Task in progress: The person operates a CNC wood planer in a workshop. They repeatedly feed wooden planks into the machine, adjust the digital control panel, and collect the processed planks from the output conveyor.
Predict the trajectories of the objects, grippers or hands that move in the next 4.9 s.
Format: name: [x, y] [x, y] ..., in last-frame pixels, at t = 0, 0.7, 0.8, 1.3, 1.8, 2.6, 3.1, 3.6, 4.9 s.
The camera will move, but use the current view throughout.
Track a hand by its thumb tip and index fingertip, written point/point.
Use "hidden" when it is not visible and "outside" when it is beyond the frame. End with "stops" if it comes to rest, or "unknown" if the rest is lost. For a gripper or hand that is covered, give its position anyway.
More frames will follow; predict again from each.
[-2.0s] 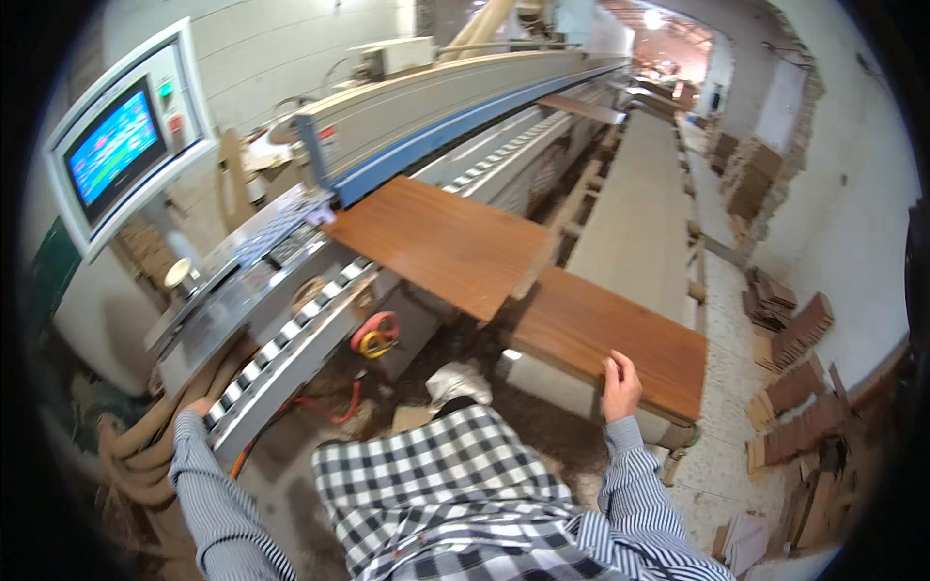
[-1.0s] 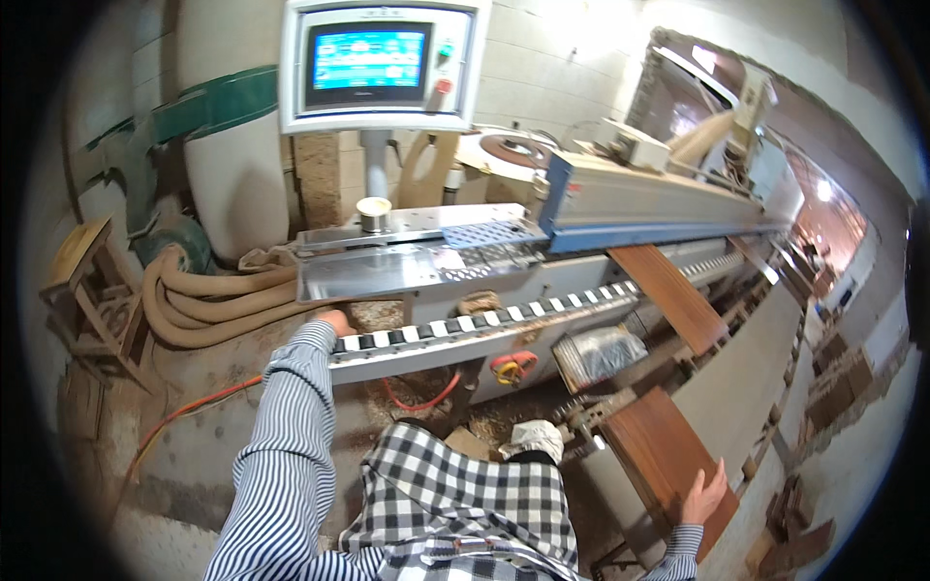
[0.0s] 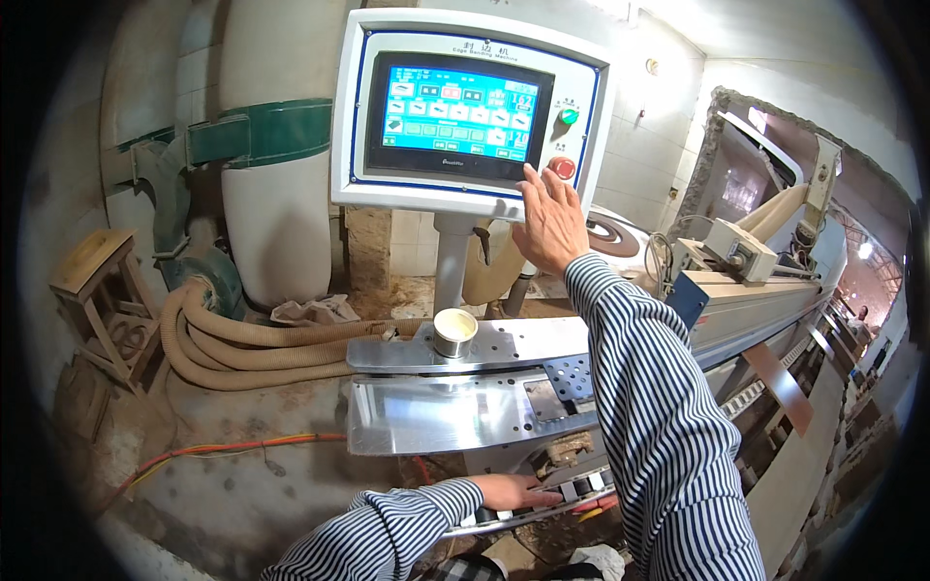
right hand: [523, 224]/[528, 185] [506, 202]/[511, 166] [496, 203]/[498, 169] [480, 199]/[483, 165] [454, 191]/[453, 159] [444, 173]/[448, 137] [444, 170]/[447, 138] [442, 168]/[446, 135] [442, 165]/[446, 127]

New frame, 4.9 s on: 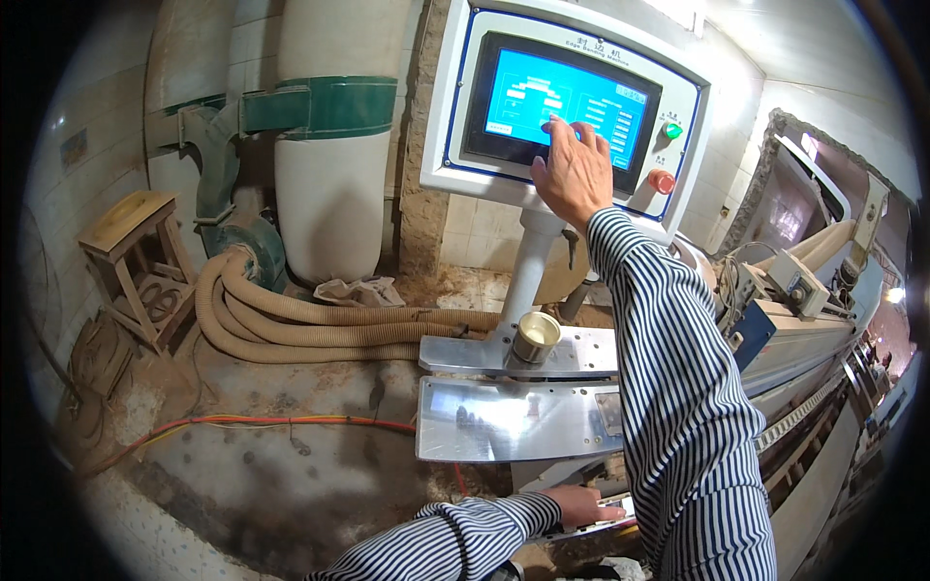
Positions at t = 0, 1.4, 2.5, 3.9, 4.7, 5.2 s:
brown wood-grain plank: hidden hidden hidden [759, 580] outside outside
left hand: [619, 518]/[594, 509] [615, 521]/[590, 511] [627, 512]/[593, 506] [615, 512]/[587, 505] [518, 469]/[478, 469] [531, 472]/[488, 475]
right hand: [544, 161]/[553, 123] [542, 161]/[550, 125] [612, 212]/[620, 178] [679, 494]/[695, 462] unknown

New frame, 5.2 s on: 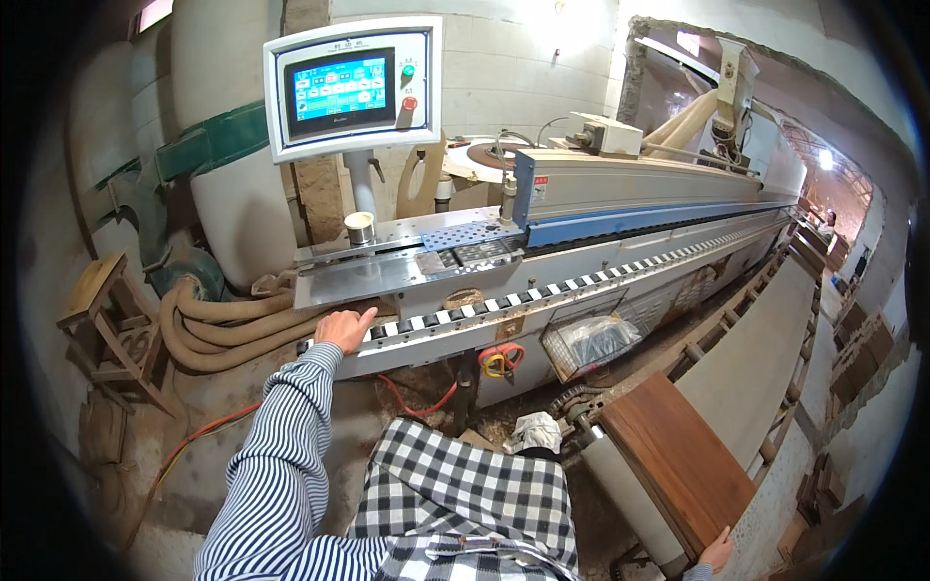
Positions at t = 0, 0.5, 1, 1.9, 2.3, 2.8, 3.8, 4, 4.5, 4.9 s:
brown wood-grain plank: [680, 453] [673, 483] [633, 411] [456, 314] [530, 316] [730, 238] stops
brown wood-grain plank: hidden [679, 458] [679, 458] [679, 458] [679, 458] [679, 458] [663, 458] [676, 476] [670, 458] [574, 378]
left hand: [372, 310]/[355, 329] [374, 318]/[357, 332] [370, 319]/[360, 330] [368, 320]/[361, 334] [360, 319]/[354, 332] [352, 302]/[354, 304] [629, 560]/[617, 546] [513, 415]/[513, 396] [363, 318]/[348, 325] [364, 339]/[362, 340]
right hand: [728, 526]/[723, 540] [666, 579]/[663, 573] [655, 554]/[663, 520] [465, 458]/[464, 442] [524, 428]/[519, 421] [621, 402]/[606, 410] [721, 542]/[721, 549] [690, 572]/[685, 567] [661, 573]/[669, 553] [628, 526]/[636, 486]

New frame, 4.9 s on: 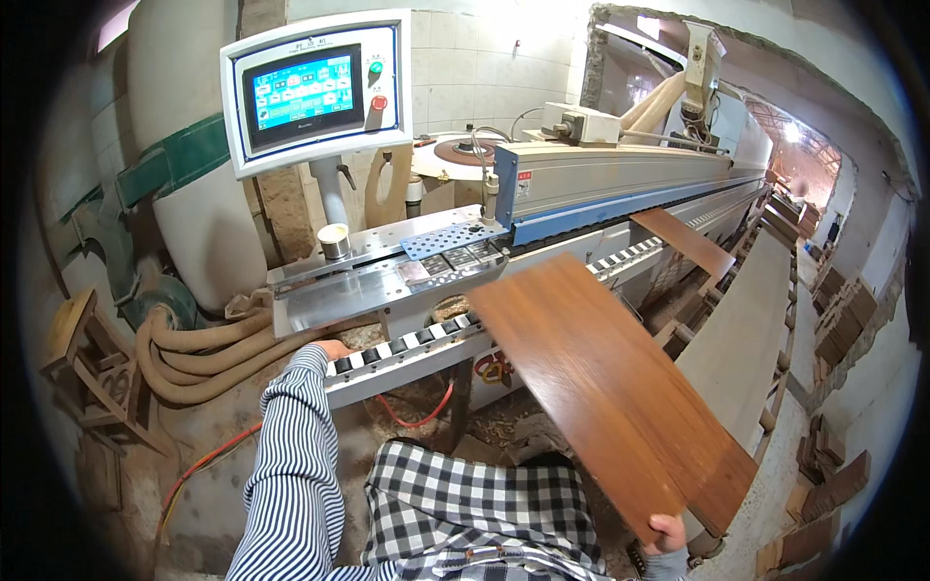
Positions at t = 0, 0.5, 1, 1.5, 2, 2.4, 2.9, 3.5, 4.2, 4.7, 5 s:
brown wood-grain plank: [584, 381] [462, 346] [478, 339] [536, 314] [633, 309] [695, 230] stops
brown wood-grain plank: [712, 472] [712, 472] [712, 472] [712, 472] [712, 472] [712, 472] [704, 429] [689, 460] [608, 386] [449, 356] [447, 348]
left hand: [352, 357]/[350, 357] [357, 357]/[353, 356] [360, 352]/[348, 356] [355, 351]/[343, 354] [340, 340]/[328, 344] [333, 338]/[323, 344] [331, 337]/[319, 347] [345, 339]/[336, 346] [349, 341]/[340, 348] stops
right hand: [654, 518]/[655, 478] [483, 463]/[474, 469] [481, 456]/[475, 458] [541, 417]/[533, 423] [625, 372]/[603, 389] [711, 489]/[724, 484] [732, 504]/[750, 509] [682, 561]/[665, 556] [640, 508]/[643, 468] [482, 467]/[476, 465] [467, 465]/[462, 466]

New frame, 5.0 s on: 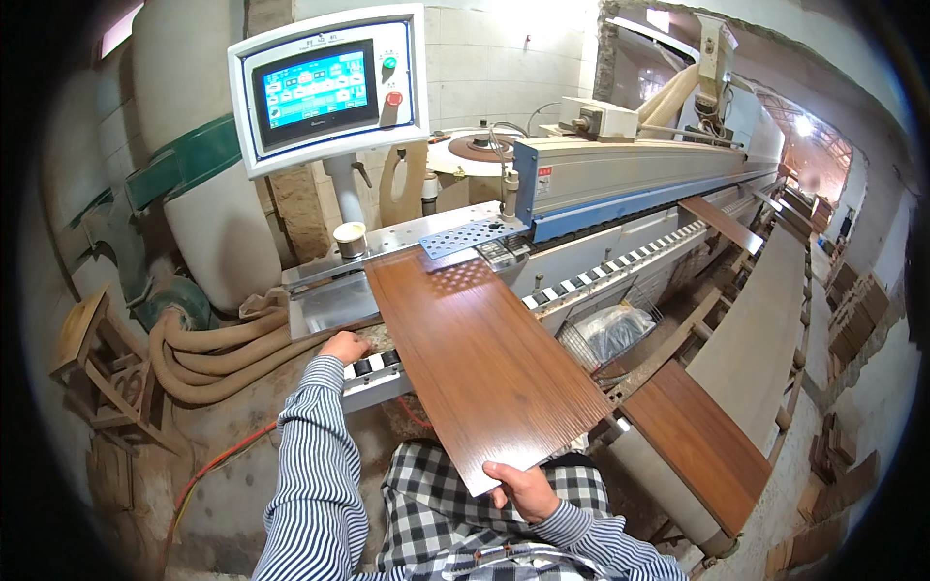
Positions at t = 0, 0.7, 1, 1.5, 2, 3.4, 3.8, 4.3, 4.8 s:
brown wood-grain plank: [477, 356] [539, 336] [580, 323] [715, 240] stops
brown wood-grain plank: [700, 440] [700, 440] [700, 440] [700, 440] [705, 431] [637, 392] [507, 372] [485, 360] [519, 345]
right hand: [489, 468]/[484, 469] [545, 430]/[537, 433] [593, 395]/[584, 401] [711, 457]/[707, 457] [749, 494]/[760, 498] [679, 526]/[682, 492] [555, 479]/[549, 451] [497, 460]/[491, 469] [533, 438]/[527, 442]

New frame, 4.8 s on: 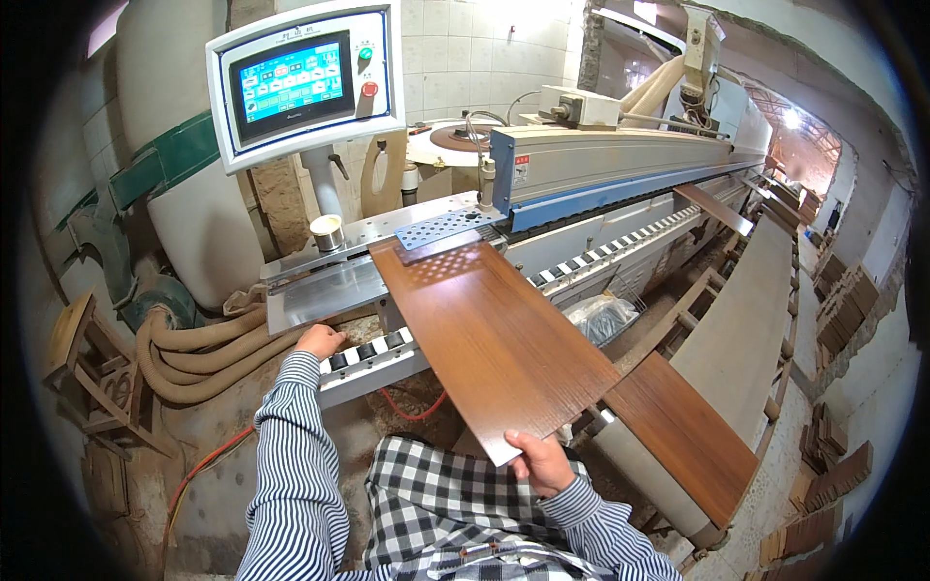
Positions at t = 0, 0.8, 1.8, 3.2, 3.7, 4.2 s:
brown wood-grain plank: [487, 337] [700, 248] stops
brown wood-grain plank: [683, 433] [683, 433] [691, 481] [466, 344] [467, 340] [531, 325]
left hand: [345, 334]/[335, 342] [326, 331]/[316, 338] [327, 332]/[316, 341] [349, 334]/[337, 336] stops
right hand: [512, 433]/[506, 436] [677, 430]/[666, 433] [699, 563]/[698, 557] [490, 450]/[484, 447] [484, 441]/[482, 435] [553, 401]/[552, 397]

